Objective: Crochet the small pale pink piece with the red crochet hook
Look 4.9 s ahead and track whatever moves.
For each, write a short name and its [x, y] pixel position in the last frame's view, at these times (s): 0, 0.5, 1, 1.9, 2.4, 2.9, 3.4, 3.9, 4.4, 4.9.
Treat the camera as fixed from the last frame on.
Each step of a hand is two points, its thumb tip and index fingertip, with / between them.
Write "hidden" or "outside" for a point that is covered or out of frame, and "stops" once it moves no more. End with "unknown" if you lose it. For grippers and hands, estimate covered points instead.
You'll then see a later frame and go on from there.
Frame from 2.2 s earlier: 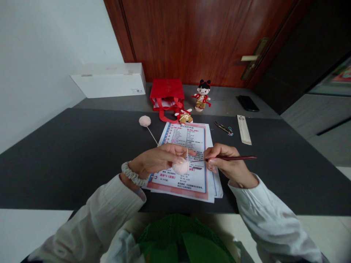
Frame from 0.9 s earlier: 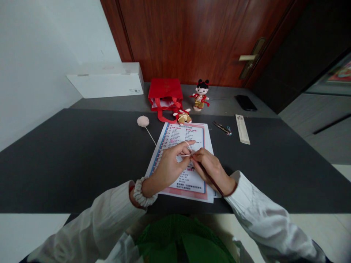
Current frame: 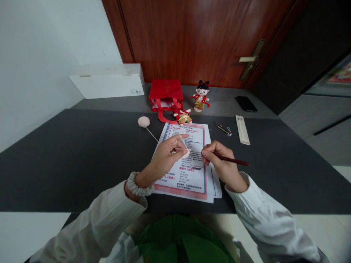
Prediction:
red crochet hook: [226, 159] [220, 159] [222, 163] [232, 160] [227, 155] [226, 161] [210, 170] [208, 177] [218, 167] [223, 165]
small pale pink crochet piece: [185, 153] [190, 156] [187, 157] [184, 168] [191, 157] [187, 155] [184, 152] [189, 159] [185, 152] [185, 154]
left hand: [189, 151]/[189, 151] [194, 154]/[194, 145] [192, 154]/[196, 142] [188, 165]/[198, 155] [193, 157]/[195, 152] [189, 152]/[189, 154] [186, 149]/[190, 144] [194, 154]/[195, 140] [188, 148]/[186, 129] [188, 151]/[190, 133]
right hand: [202, 153]/[206, 158] [199, 153]/[202, 158] [200, 157]/[202, 158] [210, 165]/[214, 163] [207, 152]/[211, 155] [201, 155]/[205, 158] [195, 160]/[196, 164] [195, 163]/[190, 165] [199, 156]/[201, 160] [200, 159]/[203, 161]

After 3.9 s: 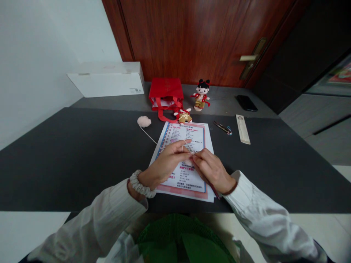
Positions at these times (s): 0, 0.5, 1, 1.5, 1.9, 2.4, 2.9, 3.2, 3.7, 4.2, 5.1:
red crochet hook: [207, 178] [217, 168] [222, 166] [219, 158] [205, 179] [225, 163] [228, 161] [223, 155] [225, 163] [216, 168] [209, 179]
small pale pink crochet piece: [189, 160] [185, 153] [184, 155] [189, 160] [189, 161] [183, 162] [182, 171] [186, 166] [187, 156] [186, 153] [190, 162]
left hand: [194, 154]/[194, 141] [188, 149]/[186, 130] [187, 151]/[189, 134] [192, 155]/[195, 146] [194, 154]/[196, 140] [186, 159]/[194, 147] [186, 167]/[196, 158] [191, 163]/[197, 153] [190, 153]/[191, 153] [188, 150]/[190, 138] [195, 155]/[197, 147]
right hand: [194, 163]/[189, 166] [198, 157]/[201, 161] [199, 160]/[202, 162] [199, 153]/[203, 158] [194, 163]/[191, 167] [202, 161]/[205, 160] [208, 166]/[212, 165] [207, 155]/[212, 160] [202, 156]/[205, 160] [198, 158]/[200, 162] [195, 164]/[190, 167]

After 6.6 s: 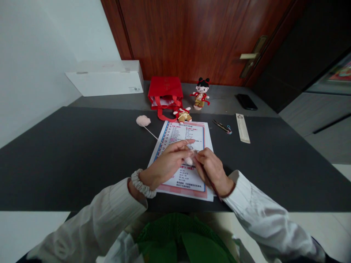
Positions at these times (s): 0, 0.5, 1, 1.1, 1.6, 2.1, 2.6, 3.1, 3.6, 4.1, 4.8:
red crochet hook: [206, 176] [223, 165] [227, 164] [225, 162] [226, 163] [214, 171] [208, 178] [213, 171] [218, 163] [216, 169] [226, 164]
small pale pink crochet piece: [189, 159] [181, 162] [181, 172] [183, 171] [185, 160] [185, 156] [189, 162] [184, 153] [189, 160] [188, 160] [179, 168]
left hand: [194, 153]/[197, 142] [186, 159]/[193, 149] [186, 168]/[195, 161] [187, 169]/[195, 162] [189, 157]/[189, 158] [188, 153]/[193, 148] [195, 155]/[196, 150] [186, 151]/[187, 154] [192, 155]/[194, 147] [193, 155]/[196, 145] [185, 164]/[193, 156]
right hand: [195, 162]/[193, 166] [200, 162]/[203, 160] [206, 167]/[210, 166] [208, 164]/[211, 165] [201, 158]/[206, 161] [197, 161]/[199, 164] [195, 164]/[190, 167] [198, 162]/[199, 166] [197, 156]/[200, 160] [197, 160]/[198, 162] [202, 167]/[205, 165]

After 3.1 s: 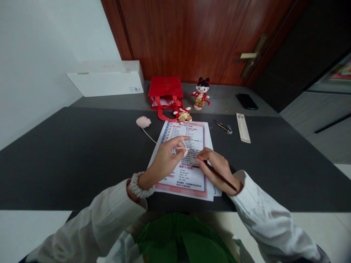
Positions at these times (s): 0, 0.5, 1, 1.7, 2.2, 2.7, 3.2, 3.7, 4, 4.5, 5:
red crochet hook: [214, 171] [219, 163] [217, 168] [227, 164] [226, 159] [221, 164] [207, 177] [209, 178] [204, 177] [214, 171] [224, 158]
small pale pink crochet piece: [184, 153] [189, 159] [188, 160] [180, 167] [184, 160] [185, 155] [188, 162] [188, 159] [187, 157] [186, 153] [183, 152]
left hand: [186, 150]/[188, 153] [192, 154]/[195, 146] [193, 154]/[197, 144] [185, 164]/[193, 156] [187, 158]/[184, 160] [189, 152]/[189, 157] [193, 155]/[194, 154] [193, 154]/[194, 152] [195, 152]/[196, 147] [188, 149]/[190, 136] [184, 150]/[185, 153]
right hand: [198, 161]/[199, 165] [198, 155]/[201, 160] [197, 160]/[199, 162] [202, 166]/[206, 164] [203, 156]/[207, 160] [198, 156]/[201, 161] [193, 163]/[190, 167] [194, 164]/[192, 169] [193, 160]/[191, 165] [198, 158]/[200, 162] [201, 152]/[205, 156]

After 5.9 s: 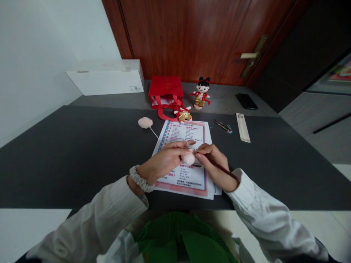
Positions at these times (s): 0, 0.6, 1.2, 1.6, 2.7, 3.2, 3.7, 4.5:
red crochet hook: [217, 165] [227, 159] [227, 156] [223, 159] [219, 164] [219, 154] [213, 168] [226, 162]
small pale pink crochet piece: [188, 158] [182, 162] [186, 156] [186, 153] [184, 151] [190, 156] [189, 159] [179, 164]
left hand: [193, 152]/[198, 144] [186, 158]/[195, 151] [189, 155]/[187, 159] [190, 152]/[188, 156] [187, 148]/[187, 153] [192, 154]/[190, 157] [194, 152]/[197, 145] [183, 161]/[194, 154]
right hand: [198, 156]/[199, 159] [205, 159]/[207, 158] [204, 153]/[209, 157] [201, 153]/[204, 157] [199, 155]/[201, 158] [199, 149]/[203, 154] [196, 158]/[197, 161] [203, 163]/[205, 161]

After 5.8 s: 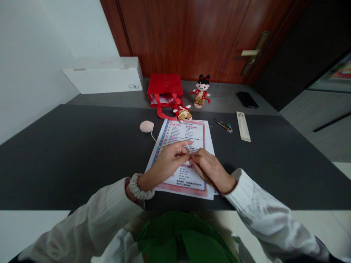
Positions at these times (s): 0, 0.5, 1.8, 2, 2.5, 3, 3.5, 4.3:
red crochet hook: [207, 176] [209, 171] [220, 165] [222, 165] [222, 168] [222, 161] [225, 163] [206, 173]
small pale pink crochet piece: [188, 161] [185, 154] [181, 158] [177, 161] [176, 166] [179, 168] [183, 159] [186, 156]
left hand: [193, 155]/[193, 157] [188, 150]/[189, 153] [187, 154]/[192, 145] [184, 158]/[191, 149] [183, 162]/[191, 156] [186, 165]/[192, 159] [187, 156]/[186, 158] [188, 153]/[192, 153]
right hand: [193, 164]/[191, 168] [194, 160]/[194, 164] [198, 159]/[201, 160] [199, 163]/[201, 161] [200, 169]/[202, 169] [202, 161]/[206, 164] [201, 156]/[205, 161] [192, 161]/[192, 165]

